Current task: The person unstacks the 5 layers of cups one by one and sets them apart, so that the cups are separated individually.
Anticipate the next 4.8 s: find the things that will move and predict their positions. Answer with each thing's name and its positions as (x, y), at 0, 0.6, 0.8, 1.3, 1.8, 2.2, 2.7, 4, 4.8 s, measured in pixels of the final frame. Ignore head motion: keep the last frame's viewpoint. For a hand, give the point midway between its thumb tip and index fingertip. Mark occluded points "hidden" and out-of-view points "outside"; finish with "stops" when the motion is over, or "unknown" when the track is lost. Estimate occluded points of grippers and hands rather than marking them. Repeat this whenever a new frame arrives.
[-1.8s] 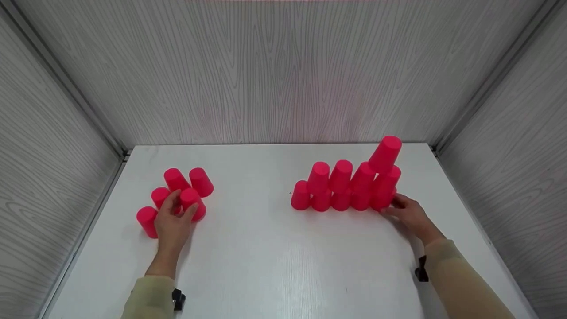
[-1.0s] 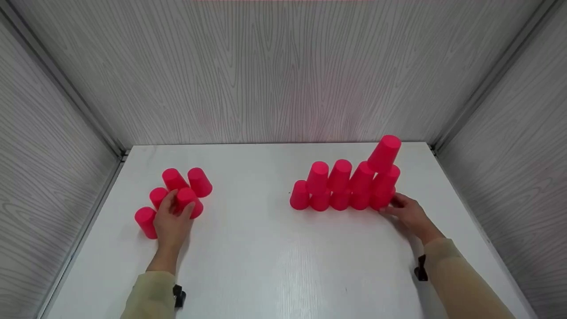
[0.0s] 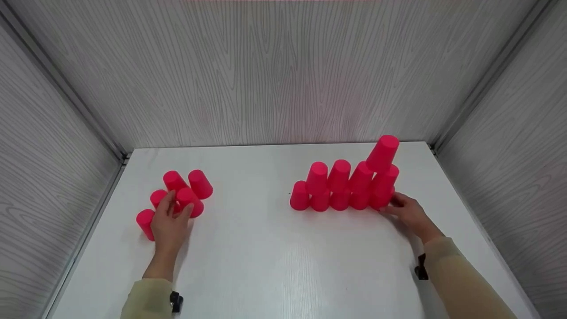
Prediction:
red plastic cup: (383, 153) (383, 153) (383, 153) (383, 153) (383, 153) (383, 153) (384, 152) (223, 188) (184, 222)
left hand: (180, 193) (215, 172) (251, 157) (336, 139) (378, 136) (386, 138) (385, 141) (218, 179) (177, 212)

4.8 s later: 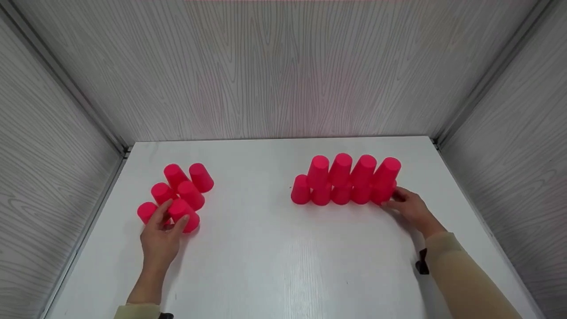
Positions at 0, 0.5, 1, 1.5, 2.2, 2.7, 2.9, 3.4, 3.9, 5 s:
red plastic cup: (318, 172) (318, 172) (318, 172) (318, 172) (318, 172) (318, 172) (318, 172) (318, 172) (319, 170) (228, 171)
left hand: (177, 204) (174, 209) (174, 208) (175, 207) (173, 207) (174, 201) (193, 189) (289, 157) (318, 158) (224, 160)

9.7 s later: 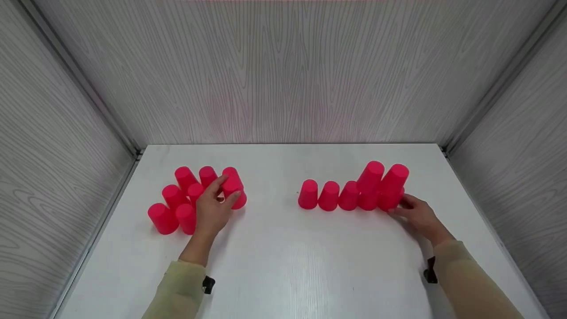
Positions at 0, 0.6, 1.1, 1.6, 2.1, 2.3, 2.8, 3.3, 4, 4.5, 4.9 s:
red plastic cup: (370, 177) (370, 177) (370, 177) (370, 177) (370, 177) (370, 177) (370, 177) (370, 177) (372, 176) (360, 174) (321, 175)
left hand: (230, 180) (223, 188) (222, 187) (221, 186) (220, 185) (230, 181) (313, 165) (363, 162) (372, 164) (360, 162) (319, 162)

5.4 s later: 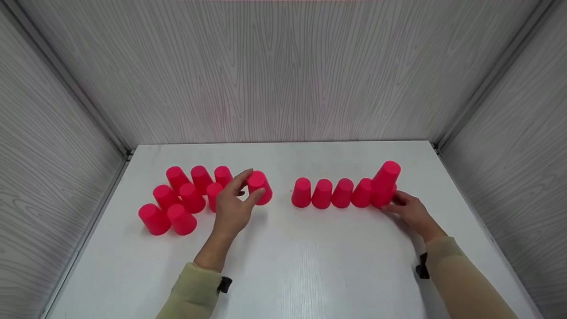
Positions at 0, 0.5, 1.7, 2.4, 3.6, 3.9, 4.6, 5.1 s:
red plastic cup: (260, 188) (228, 206) (209, 219) stops
red plastic cup: (386, 177) (386, 177) (386, 177) (386, 177) (386, 177) (386, 177) (387, 177) (352, 168)
left hand: (255, 177) (224, 196) (204, 208) (203, 207) (363, 160) (382, 161) (385, 165) (350, 157)

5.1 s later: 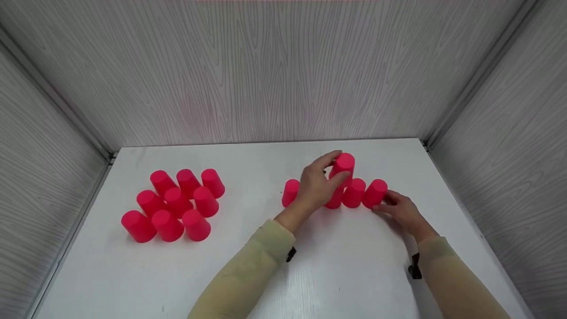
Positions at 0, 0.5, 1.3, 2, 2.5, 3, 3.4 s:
red plastic cup: (342, 169) (260, 173) (240, 183) stops
left hand: (340, 158) (256, 161) (234, 170) (234, 169) (266, 174) (291, 181) (280, 182)

